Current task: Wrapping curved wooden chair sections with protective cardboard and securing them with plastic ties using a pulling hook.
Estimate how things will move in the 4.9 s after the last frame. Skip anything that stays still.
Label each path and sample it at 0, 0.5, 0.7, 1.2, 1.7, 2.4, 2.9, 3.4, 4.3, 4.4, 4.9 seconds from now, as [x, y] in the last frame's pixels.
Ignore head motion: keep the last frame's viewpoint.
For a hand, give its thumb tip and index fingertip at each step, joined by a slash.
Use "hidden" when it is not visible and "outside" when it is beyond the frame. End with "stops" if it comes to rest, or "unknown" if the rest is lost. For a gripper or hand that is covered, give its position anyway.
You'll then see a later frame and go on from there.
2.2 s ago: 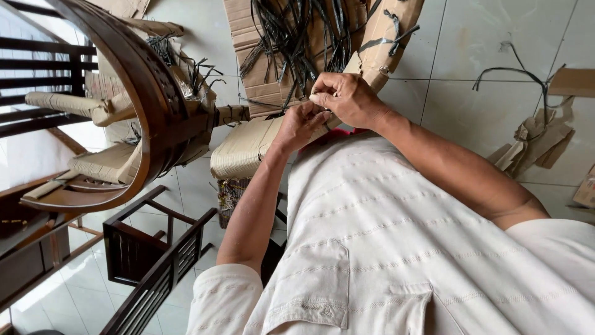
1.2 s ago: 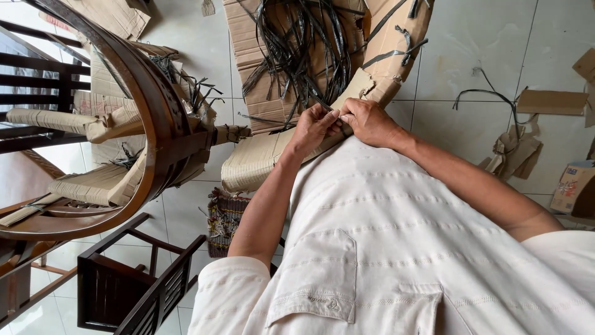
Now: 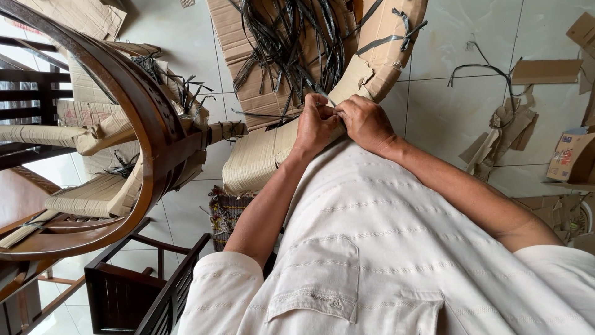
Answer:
black plastic tie: [331, 104] [340, 113] [341, 115] [336, 114] [332, 115] [333, 115] [334, 116] [339, 119] stops
left hand: [336, 120]/[326, 104] [338, 118]/[332, 102] [335, 120]/[335, 106] [333, 121]/[329, 118] [336, 127]/[332, 120] [333, 125]/[333, 122] [333, 126]/[334, 123] [329, 130]/[329, 128] [319, 152]/[311, 133] [315, 159]/[303, 137] [271, 164]/[256, 156]
right hand: [339, 112]/[340, 113] [347, 113]/[347, 115] [343, 114]/[342, 114] [341, 115]/[339, 116] [341, 116]/[340, 120] [341, 116]/[339, 118] [343, 114]/[343, 116] [347, 109]/[353, 113] [367, 105]/[362, 93] stops

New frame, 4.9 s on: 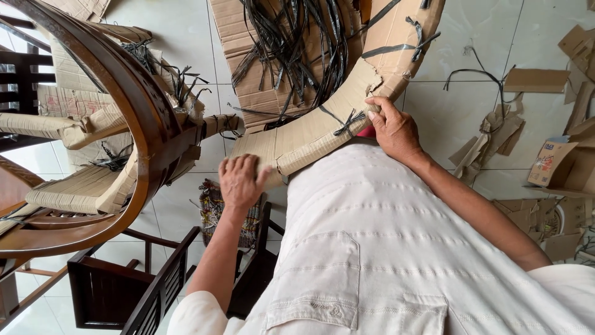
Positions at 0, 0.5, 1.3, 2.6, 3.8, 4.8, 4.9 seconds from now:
black plastic tie: hidden hidden hidden [312, 1] outside [258, 114] [223, 142]
left hand: [271, 167]/[256, 157] [259, 169]/[253, 164] [263, 180]/[263, 159] [267, 142]/[263, 144] [273, 155]/[267, 154] [217, 129]/[222, 126] [184, 118]/[191, 117]
right hand: [373, 113]/[367, 102] [375, 110]/[368, 101] [375, 108]/[369, 99] [316, 14]/outside outside [295, 120]/[292, 105] [308, 137]/[304, 126]

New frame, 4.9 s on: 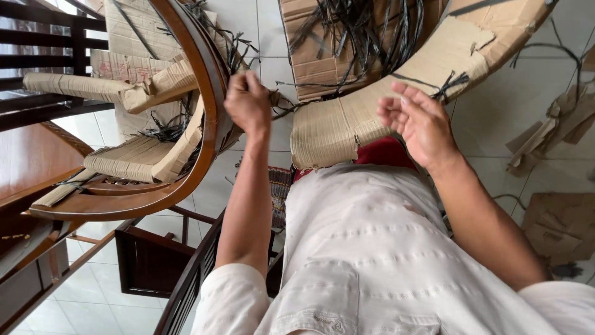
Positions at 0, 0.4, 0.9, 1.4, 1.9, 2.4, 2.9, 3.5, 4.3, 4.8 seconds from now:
black plastic tie: [293, 105] [278, 115] [276, 116] [337, 88] [352, 93] [325, 103] [322, 107] [298, 126] [343, 142] [345, 134]
left hand: [254, 75]/[260, 74] [314, 106]/[323, 104] [314, 111]/[312, 116] [352, 92]/[334, 107] [370, 94]/[343, 104] [317, 100]/[316, 98] [291, 114]/[288, 118] [278, 119]/[277, 134] [343, 167]/[344, 157] [344, 151]/[339, 149]
right hand: [403, 97]/[395, 86] [401, 149]/[391, 146] [379, 161]/[373, 159] [367, 174]/[360, 173] [334, 146]/[340, 143] [341, 166]/[336, 169] [355, 172]/[354, 180] [329, 190]/[331, 198] [347, 164]/[347, 172] [362, 132]/[352, 128]

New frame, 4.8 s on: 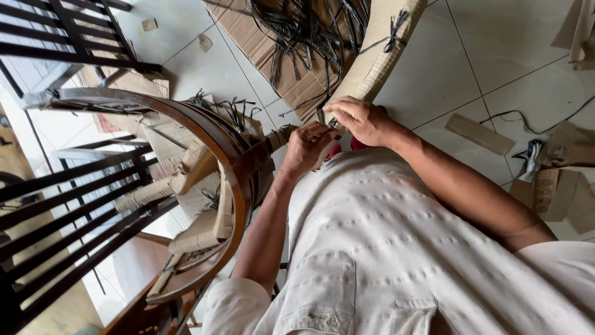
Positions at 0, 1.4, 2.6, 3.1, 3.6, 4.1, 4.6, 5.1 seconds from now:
black plastic tie: [325, 119] [330, 109] [326, 121] [328, 125] [328, 125] [331, 127] [326, 132] [331, 136]
left hand: [333, 134]/[331, 135] [332, 120]/[329, 130] [333, 143]/[325, 130] [325, 121]/[327, 127] [325, 130]/[326, 124] [323, 135]/[319, 135] [312, 128]/[307, 132] [323, 110]/[322, 125]
right hand: [334, 109]/[328, 111] [330, 132]/[332, 116] [331, 126]/[331, 130] [332, 126]/[332, 131] [332, 128]/[333, 131] [354, 144]/[355, 145] [348, 148]/[348, 152] [356, 145]/[356, 154]

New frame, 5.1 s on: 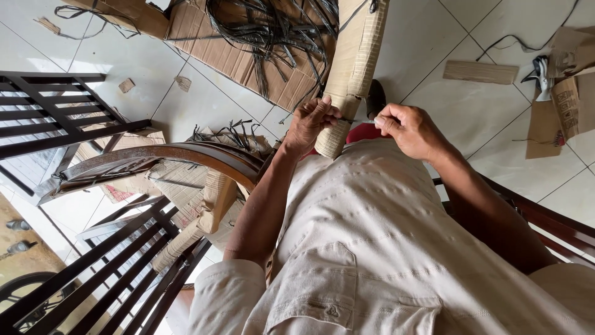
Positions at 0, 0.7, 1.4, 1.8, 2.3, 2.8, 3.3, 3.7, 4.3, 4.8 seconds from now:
black plastic tie: [346, 119] [341, 105] [344, 98] [335, 98] [334, 100] [331, 97] [333, 95] [338, 100] [343, 108] [341, 106]
left hand: [329, 97]/[333, 112] [346, 116]/[342, 117] [350, 113]/[346, 111] [342, 103]/[342, 107] [341, 99]/[341, 106] [340, 100]/[340, 109] [338, 96]/[340, 102] [339, 111]/[328, 87] [337, 112]/[338, 109] [340, 116]/[339, 114]
right hand: [376, 119]/[379, 128] [354, 91]/[343, 86] [352, 103]/[352, 106] [338, 104]/[339, 101] [349, 97]/[350, 103] [341, 106]/[340, 101] [342, 107]/[341, 102] [346, 108]/[345, 108] [343, 109]/[342, 114] [345, 108]/[347, 109]

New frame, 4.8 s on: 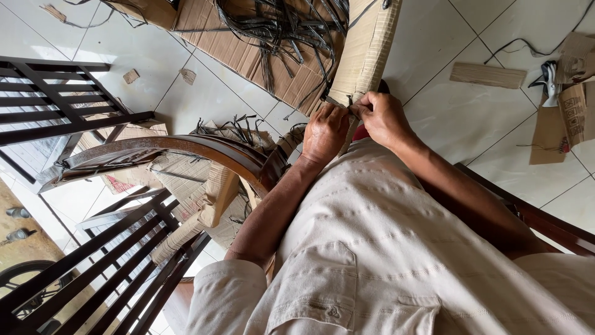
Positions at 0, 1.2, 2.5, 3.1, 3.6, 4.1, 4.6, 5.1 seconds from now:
black plastic tie: hidden hidden [326, 19] [313, 21] [353, 35] [345, 93] [331, 118] [328, 119]
left hand: [346, 116]/[346, 114] [318, 119]/[321, 124] [328, 24]/[327, 28] [321, 41]/[321, 36] [318, 66]/[339, 81] [305, 63]/[316, 65] [326, 76]/[324, 58] [334, 73]/[342, 65]
right hand: [352, 107]/[354, 109] [383, 14]/[380, 8] outside outside [350, 7]/[343, 21] [396, 59]/[386, 73] [418, 84]/[411, 88] [408, 65]/[403, 73]

